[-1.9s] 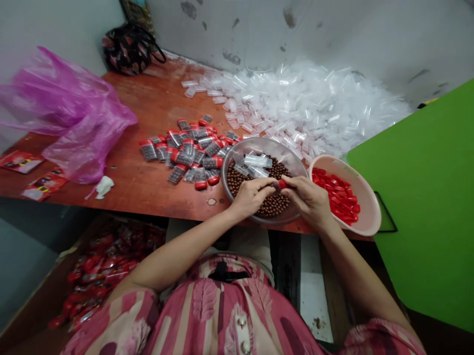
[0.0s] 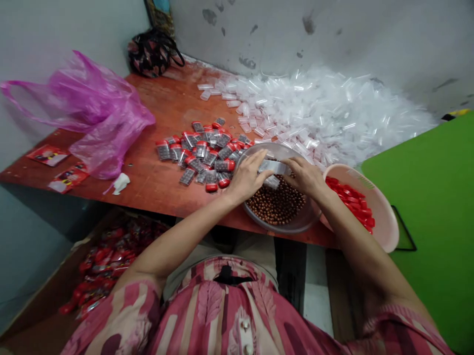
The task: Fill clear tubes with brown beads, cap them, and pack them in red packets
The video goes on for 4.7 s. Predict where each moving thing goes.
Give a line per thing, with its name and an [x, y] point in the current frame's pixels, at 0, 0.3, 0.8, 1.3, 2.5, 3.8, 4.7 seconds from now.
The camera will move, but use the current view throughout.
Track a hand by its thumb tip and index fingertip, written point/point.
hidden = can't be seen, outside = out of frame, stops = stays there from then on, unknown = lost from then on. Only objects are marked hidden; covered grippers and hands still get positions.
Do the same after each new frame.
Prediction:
clear plastic tube: hidden [290, 180] [289, 194] [271, 194] [274, 189] [283, 193] [282, 189]
red cap: hidden hidden hidden hidden [346, 194] [291, 185] [292, 186]
left hand: [273, 172]/[271, 152] [281, 181]/[278, 172] [278, 165]/[276, 146] [261, 172]/[268, 162] [288, 191]/[282, 185] [285, 198]/[293, 192] [283, 192]/[288, 186]
right hand: [283, 173]/[281, 161] [288, 185]/[284, 173] [294, 192]/[290, 194] [273, 204]/[265, 191] [346, 197]/[341, 196] [293, 198]/[292, 190] [293, 196]/[291, 174]

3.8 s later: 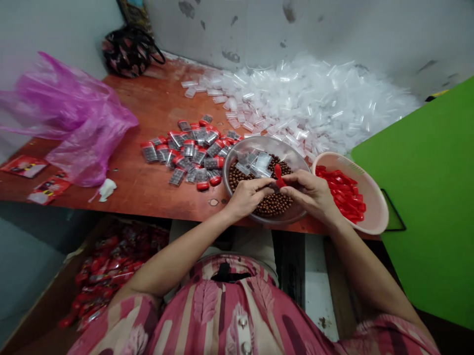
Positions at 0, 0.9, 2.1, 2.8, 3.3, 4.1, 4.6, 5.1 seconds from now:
clear plastic tube: [273, 185] [271, 181] [225, 128] [226, 129] [221, 149] stops
red cap: [279, 177] [280, 177] [228, 114] [230, 121] [211, 150] stops
clear plastic tube: hidden hidden hidden hidden hidden [272, 194] [275, 188] [264, 186]
left hand: [274, 190]/[282, 183] [271, 184]/[277, 178] [227, 127]/[227, 119] [229, 134]/[229, 122] [257, 163]/[257, 151] [264, 163]/[264, 153] [256, 163]/[258, 159] [254, 165]/[258, 159]
right hand: [281, 189]/[280, 181] [282, 187]/[277, 165] [275, 172]/[272, 168] [274, 156]/[270, 150] [269, 160]/[260, 155] [275, 199]/[270, 189] [275, 188]/[273, 189] [264, 195]/[258, 180]

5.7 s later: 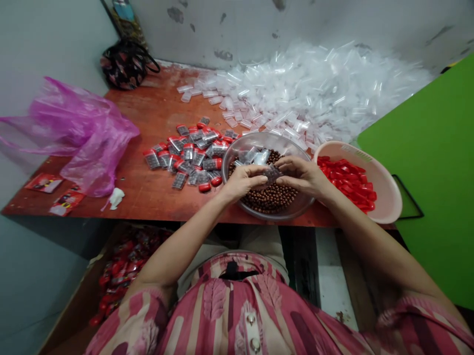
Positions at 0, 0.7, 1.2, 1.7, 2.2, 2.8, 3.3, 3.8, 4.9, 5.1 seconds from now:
clear plastic tube: [272, 174] [270, 174] [254, 176] [257, 179] [271, 178] [267, 184] [263, 167] [268, 177] [212, 189] [204, 190]
red cap: hidden hidden hidden [334, 172] [287, 169] [273, 182] [268, 157] [276, 174] [211, 197] [202, 200]
left hand: [272, 180]/[273, 171] [271, 177]/[269, 167] [269, 176]/[269, 167] [272, 173]/[270, 167] [270, 180]/[275, 174] [267, 187]/[276, 185] [259, 166]/[262, 157] [267, 181]/[275, 172] [236, 152]/[237, 139] [252, 169]/[257, 158]
right hand: [278, 182]/[273, 166] [280, 183]/[278, 172] [304, 168]/[299, 158] [329, 171]/[337, 173] [284, 177]/[287, 171] [272, 186]/[270, 187] [288, 171]/[286, 163] [278, 170]/[265, 164] [267, 177]/[268, 162] [275, 170]/[274, 163]

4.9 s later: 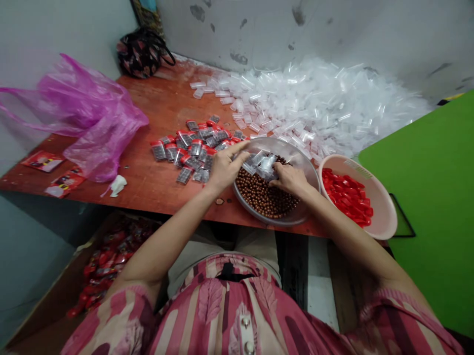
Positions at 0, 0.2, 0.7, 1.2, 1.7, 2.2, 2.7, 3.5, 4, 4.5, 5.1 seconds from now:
red cap: [216, 196] [206, 198] stops
clear plastic tube: hidden [274, 174] [291, 178] [277, 188] [261, 195] [259, 192] [276, 177] [271, 178] [270, 180] [269, 179] [275, 179]
red cap: hidden hidden hidden hidden hidden hidden hidden hidden [331, 180] [346, 181] [283, 183]
left hand: [248, 154]/[250, 141] [262, 172]/[267, 162] [269, 172]/[271, 168] [261, 164]/[265, 153] [260, 165]/[265, 159] [258, 164]/[263, 159] [272, 174]/[275, 168] [281, 180]/[277, 174] [279, 182]/[273, 175] [280, 182]/[275, 176] [278, 178]/[282, 175]
right hand: [272, 182]/[273, 168] [280, 176]/[279, 169] [291, 184]/[290, 179] [273, 200]/[268, 191] [264, 198]/[261, 192] [264, 197]/[258, 200] [274, 186]/[274, 177] [351, 178]/[346, 179] [329, 184]/[327, 181] [344, 185]/[340, 180] [282, 188]/[279, 176]

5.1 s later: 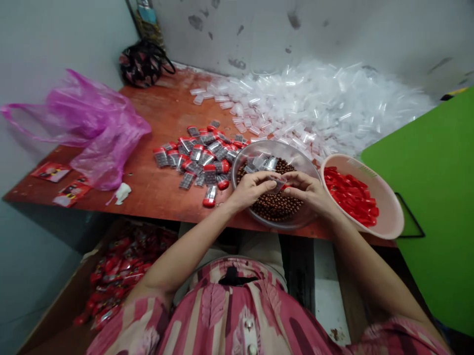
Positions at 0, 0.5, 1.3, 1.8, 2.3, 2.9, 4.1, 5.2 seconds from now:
clear plastic tube: [277, 182] [280, 180] [273, 186] [276, 183] [272, 186] [226, 133] [209, 148] hidden
red cap: [284, 186] [287, 175] [279, 184] [287, 178] [280, 183] [230, 125] [218, 148] hidden
clear plastic tube: hidden hidden hidden hidden hidden [271, 180] [260, 186] [284, 189]
left hand: [279, 182]/[283, 178] [276, 184]/[284, 179] [277, 189]/[285, 184] [276, 182]/[280, 174] [275, 186]/[284, 180] [239, 132]/[235, 114] [255, 167]/[260, 163] [283, 192]/[286, 184]
right hand: [283, 191]/[281, 179] [289, 183]/[290, 171] [281, 191]/[274, 184] [301, 183]/[297, 175] [280, 182]/[273, 184] [274, 180]/[272, 175] [261, 197]/[254, 185] [288, 196]/[289, 194]

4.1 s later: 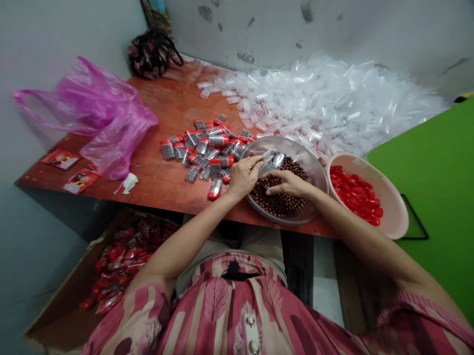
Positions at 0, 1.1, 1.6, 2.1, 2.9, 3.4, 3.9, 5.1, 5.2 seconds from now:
clear plastic tube: [266, 181] [290, 185] [284, 178] [282, 177] [285, 183] [281, 174] [286, 178] hidden hidden
red cap: hidden hidden [340, 172] [344, 173] [293, 181] [294, 168] [297, 175] hidden hidden
left hand: [262, 162]/[267, 158] [290, 188]/[292, 180] [293, 180]/[288, 173] [294, 181]/[291, 175] [284, 187]/[294, 182] [286, 174]/[288, 164] [283, 181]/[291, 173] [260, 158]/[263, 148] [262, 162]/[267, 153]
right hand: [266, 192]/[260, 180] [293, 192]/[295, 190] [338, 175]/[331, 175] [340, 175]/[340, 175] [293, 188]/[290, 181] [307, 174]/[309, 154] [308, 168]/[290, 170] [268, 186]/[267, 176] [273, 184]/[270, 175]

